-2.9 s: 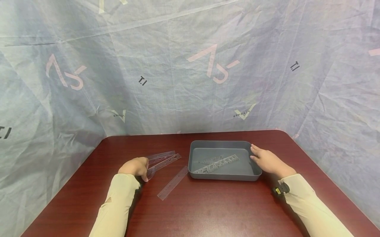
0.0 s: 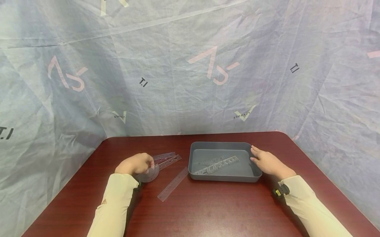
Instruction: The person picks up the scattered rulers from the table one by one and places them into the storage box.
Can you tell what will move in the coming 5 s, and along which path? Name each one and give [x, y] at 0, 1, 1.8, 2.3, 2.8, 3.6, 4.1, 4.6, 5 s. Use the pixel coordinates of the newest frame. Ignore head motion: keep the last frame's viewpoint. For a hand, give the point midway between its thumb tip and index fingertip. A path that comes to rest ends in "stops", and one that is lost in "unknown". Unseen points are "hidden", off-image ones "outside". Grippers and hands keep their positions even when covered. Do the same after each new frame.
clear purple-tinted protractor: [149, 173] [162, 145] [179, 137] [192, 141] [200, 153] [203, 165] stops
left hand: [148, 170] [162, 145] [175, 137] [188, 143] [196, 153] [193, 165] [198, 168] stops

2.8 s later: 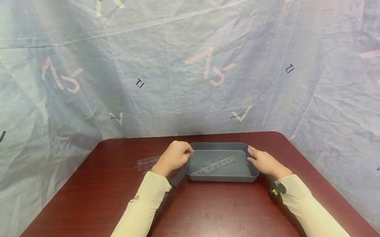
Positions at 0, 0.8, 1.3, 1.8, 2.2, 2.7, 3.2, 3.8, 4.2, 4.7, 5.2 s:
clear purple-tinted protractor: [197, 153] [200, 166] stops
left hand: [193, 153] [190, 166] [195, 169] [196, 169] [196, 169] [196, 168] [189, 156] [163, 145] [155, 149] [161, 158] [161, 164]

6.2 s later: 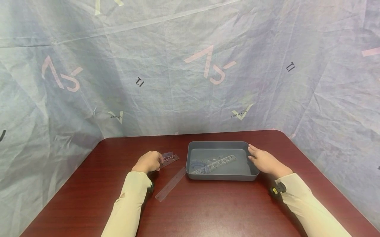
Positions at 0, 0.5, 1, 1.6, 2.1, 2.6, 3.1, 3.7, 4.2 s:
clear stencil ruler with holes: [163, 164] [163, 164] [162, 164] [163, 164] [163, 164] [164, 165] [163, 168] [164, 156] [168, 149]
left hand: [161, 166] [160, 166] [160, 166] [160, 166] [159, 166] [160, 168] [159, 166] [160, 157] [164, 149]

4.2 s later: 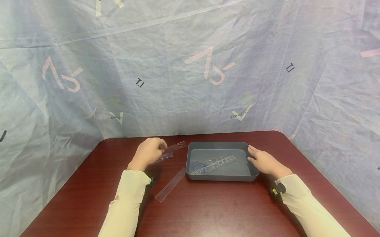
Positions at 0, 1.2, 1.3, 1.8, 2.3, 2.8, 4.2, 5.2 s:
clear stencil ruler with holes: [168, 149] [192, 153] [195, 153] [202, 164] [206, 167] [207, 170] stops
left hand: [164, 150] [189, 153] [191, 154] [199, 161] [204, 164] [202, 169] [201, 169] [186, 160]

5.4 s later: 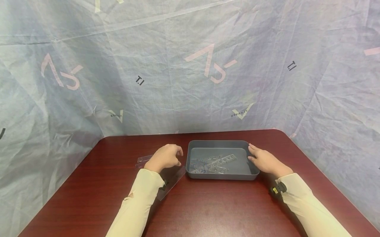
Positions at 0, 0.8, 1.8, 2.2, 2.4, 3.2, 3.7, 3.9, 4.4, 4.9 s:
plain clear straight ruler: [170, 183] [173, 181] [178, 175] [179, 175] [179, 174] [180, 172] [179, 172] [179, 171] [174, 172] [171, 173]
left hand: [182, 161] [181, 173] [179, 171] [178, 172] [178, 171] [178, 171] [177, 171] [177, 170] [174, 175] [168, 175]

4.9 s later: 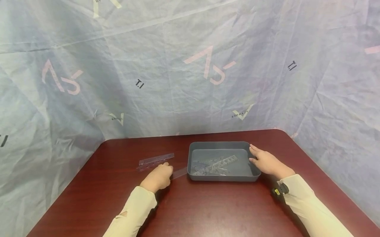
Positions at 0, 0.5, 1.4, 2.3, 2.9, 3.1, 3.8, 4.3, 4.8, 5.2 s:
plain clear straight ruler: [172, 176] [174, 175] [173, 169] [166, 170] [168, 159] [171, 156] [192, 151] [208, 155] [215, 159] [216, 162]
left hand: [170, 178] [171, 179] [171, 173] [163, 173] [164, 162] [168, 159] [188, 152] [200, 156] [207, 161] [209, 166]

